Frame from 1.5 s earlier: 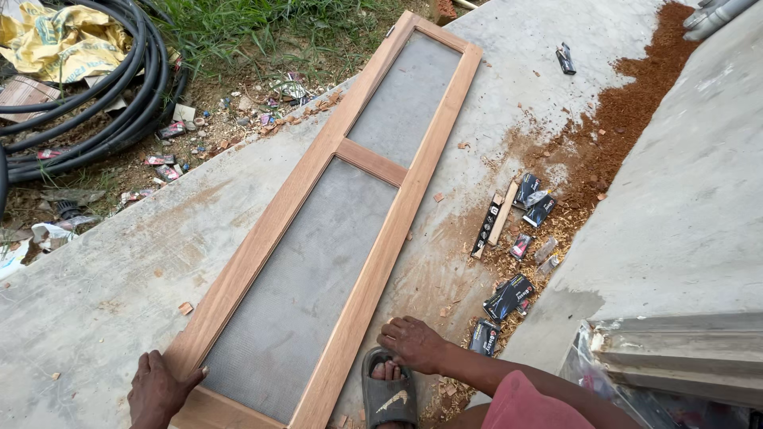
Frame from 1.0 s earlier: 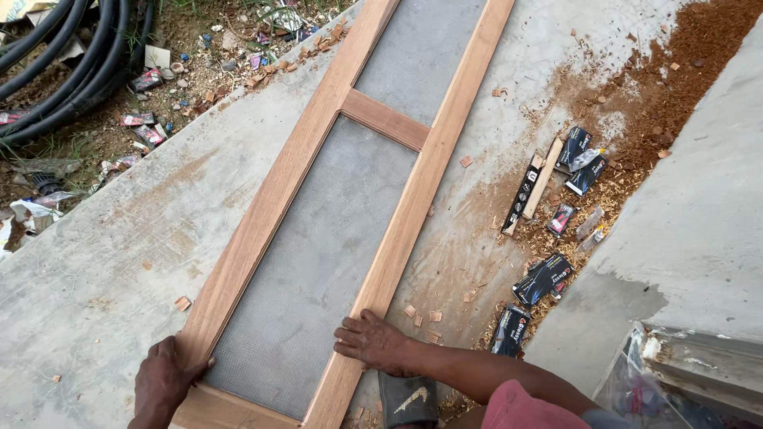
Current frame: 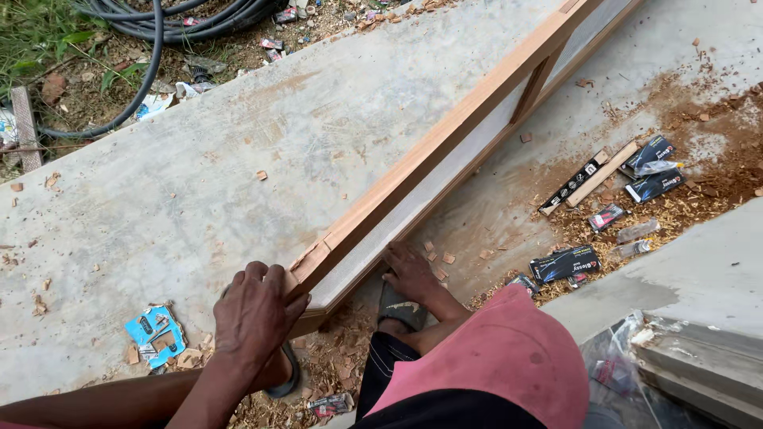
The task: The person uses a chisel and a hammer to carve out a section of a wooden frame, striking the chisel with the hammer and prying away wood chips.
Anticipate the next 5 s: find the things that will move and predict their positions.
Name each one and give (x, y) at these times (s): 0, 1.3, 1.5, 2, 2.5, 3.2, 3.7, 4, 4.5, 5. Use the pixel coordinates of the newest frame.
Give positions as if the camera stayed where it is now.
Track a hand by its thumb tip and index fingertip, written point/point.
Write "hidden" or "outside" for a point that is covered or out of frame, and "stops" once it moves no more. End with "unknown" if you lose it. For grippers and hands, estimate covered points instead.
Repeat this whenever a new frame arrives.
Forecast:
wooden frame with mesh panels: (477, 131) (415, 214) (425, 199) (447, 199) (419, 219) (452, 221) (451, 223) (467, 215) (480, 208) (481, 206)
green-handled chisel: hidden (531, 412) (531, 412) (531, 412) outside outside outside outside outside outside
left hand: (304, 305)/(275, 278) (310, 369)/(307, 317) (317, 344)/(317, 300) (324, 344)/(316, 321) (338, 323)/(348, 288) (359, 366)/(364, 319) (355, 357)/(359, 309) (356, 347)/(360, 307) (362, 353)/(367, 312) (368, 346)/(370, 309)
right hand: (386, 276)/(385, 251) (518, 398)/(546, 383) (522, 402)/(556, 392) (511, 399)/(543, 390) outside outside outside outside outside outside

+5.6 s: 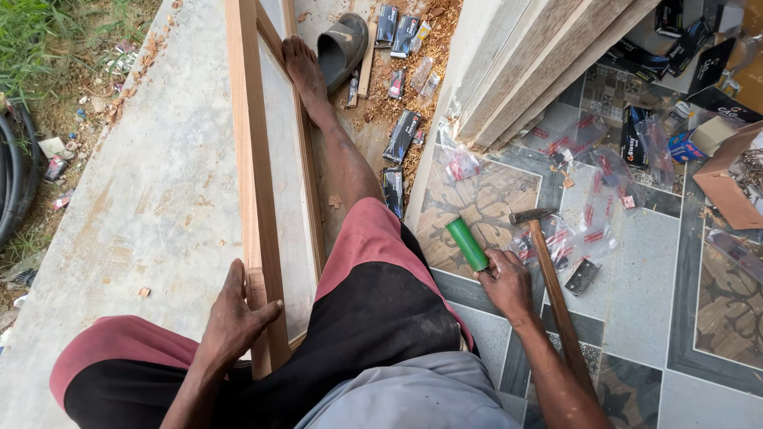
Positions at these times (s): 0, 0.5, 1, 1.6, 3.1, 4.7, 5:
wooden frame with mesh panels: (272, 155) (266, 198) stops
green-handled chisel: (475, 254) (307, 231) (191, 197) (197, 187) (209, 203) stops
wooden-handled hammer: (554, 292) (554, 292) (535, 262) (546, 266) (397, 296) hidden (408, 158)
left hand: (277, 296)/(242, 266) (303, 222)/(289, 159) (192, 153)/(184, 131) (197, 171)/(180, 124) (213, 149)/(202, 148) (218, 155)/(200, 143) (223, 158)/(204, 149)
right hand: (477, 274)/(486, 251) (323, 265)/(327, 218) (522, 294)/(542, 270) (540, 293)/(559, 265) (417, 327)/(417, 303) unknown

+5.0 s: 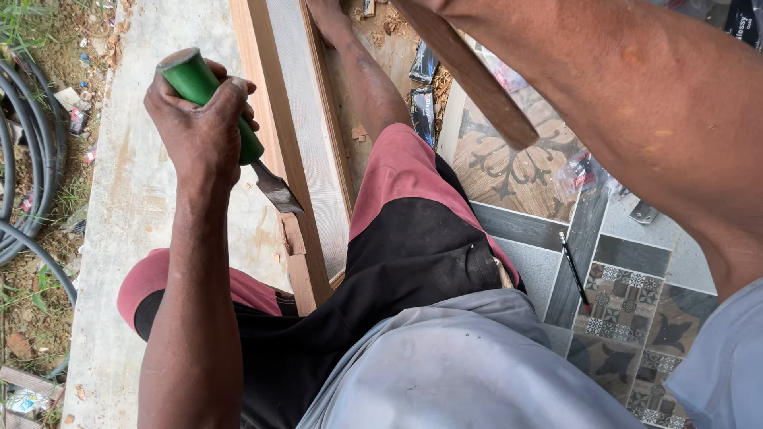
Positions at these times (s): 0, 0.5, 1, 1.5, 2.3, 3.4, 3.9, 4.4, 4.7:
green-handled chisel: (236, 133) (235, 139) (215, 114) (236, 134) (232, 139) (240, 127) stops
wooden-handled hammer: (447, 54) (282, 45) (342, 34) (415, 20) (406, 47) outside (454, 50) (497, 97) (412, 63)
left hand: (238, 83)/(216, 74) (247, 99)/(228, 90) (204, 44)/(182, 33) (227, 83)/(209, 74) (216, 91)/(194, 80) (226, 79)/(209, 71) (231, 81)/(212, 73) (227, 86)/(201, 70) (224, 88)/(202, 73)
right hand: (296, 11)/(306, 14) (294, 36)/(275, 21) unknown

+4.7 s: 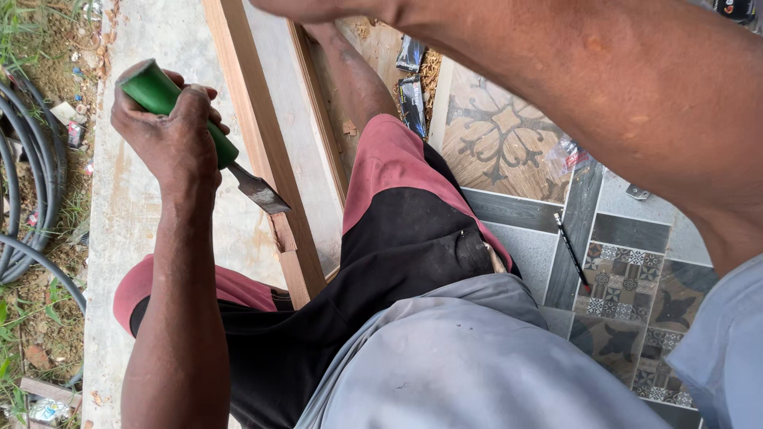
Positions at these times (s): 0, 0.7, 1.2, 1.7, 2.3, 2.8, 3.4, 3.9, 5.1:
green-handled chisel: (211, 141) (216, 154) (218, 145) (229, 152) (233, 152) (230, 160) (160, 188) (201, 214) (184, 221)
wooden-handled hammer: (376, 64) (190, 7) (217, 18) (246, 30) (277, 25) (287, 42) (397, 86) (430, 172) (435, 159)
left hand: (196, 102)/(172, 89) (199, 105)/(181, 94) (197, 99)/(175, 90) (218, 103)/(200, 100) (227, 101)/(210, 98) (225, 109)/(207, 105) (133, 130)/(105, 117) (185, 174)/(160, 179) (190, 191)/(168, 181)
right hand: (263, 32)/outside (270, 48)/(237, 34) (286, 41)/(272, 22) (286, 49)/(222, 25) (305, 63)/(233, 7) (333, 70)/(254, 37) (389, 112)/(365, 41) (426, 195)/(423, 154) (428, 179)/(426, 139)

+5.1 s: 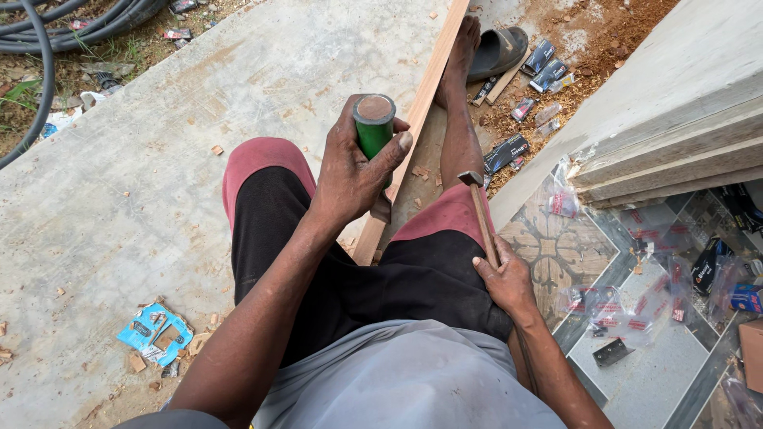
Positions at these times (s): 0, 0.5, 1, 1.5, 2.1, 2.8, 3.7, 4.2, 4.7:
green-handled chisel: (377, 149) (339, 151) (351, 170) (390, 161) (383, 159) (406, 139) (416, 147) stops
wooden-handled hammer: (490, 250) (491, 249) (492, 251) (493, 254) (497, 243) stops
left hand: (413, 137)/(394, 117) (369, 124)/(357, 118) (369, 150)/(360, 141) (414, 157)/(406, 150) (420, 145)/(407, 137) (452, 138)/(422, 117) (449, 143)/(435, 131) (454, 143)/(436, 131) (455, 144)/(436, 131)

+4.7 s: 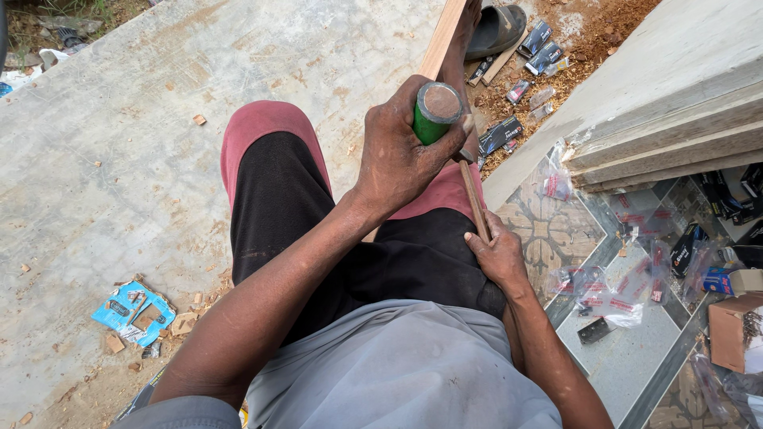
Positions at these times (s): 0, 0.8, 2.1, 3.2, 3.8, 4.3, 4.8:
green-handled chisel: (430, 126) (443, 125) (426, 68) (345, 142) (340, 144) (355, 160) (342, 130)
wooden-handled hammer: (483, 229) (484, 223) (569, 211) (475, 269) (470, 267) (483, 158) (438, 174)
left hand: (470, 122)/(449, 107) (480, 124)/(455, 110) (462, 71)/(462, 46) (343, 95)/(330, 92) (329, 96)/(316, 96) (359, 126)/(342, 116) (375, 126)/(357, 124)
right hand: (467, 236)/(483, 209) (472, 228)/(492, 196) (544, 230)/(573, 163) (459, 278)/(478, 236) (456, 280)/(475, 239) (496, 219)/(548, 169) (487, 213)/(501, 177)

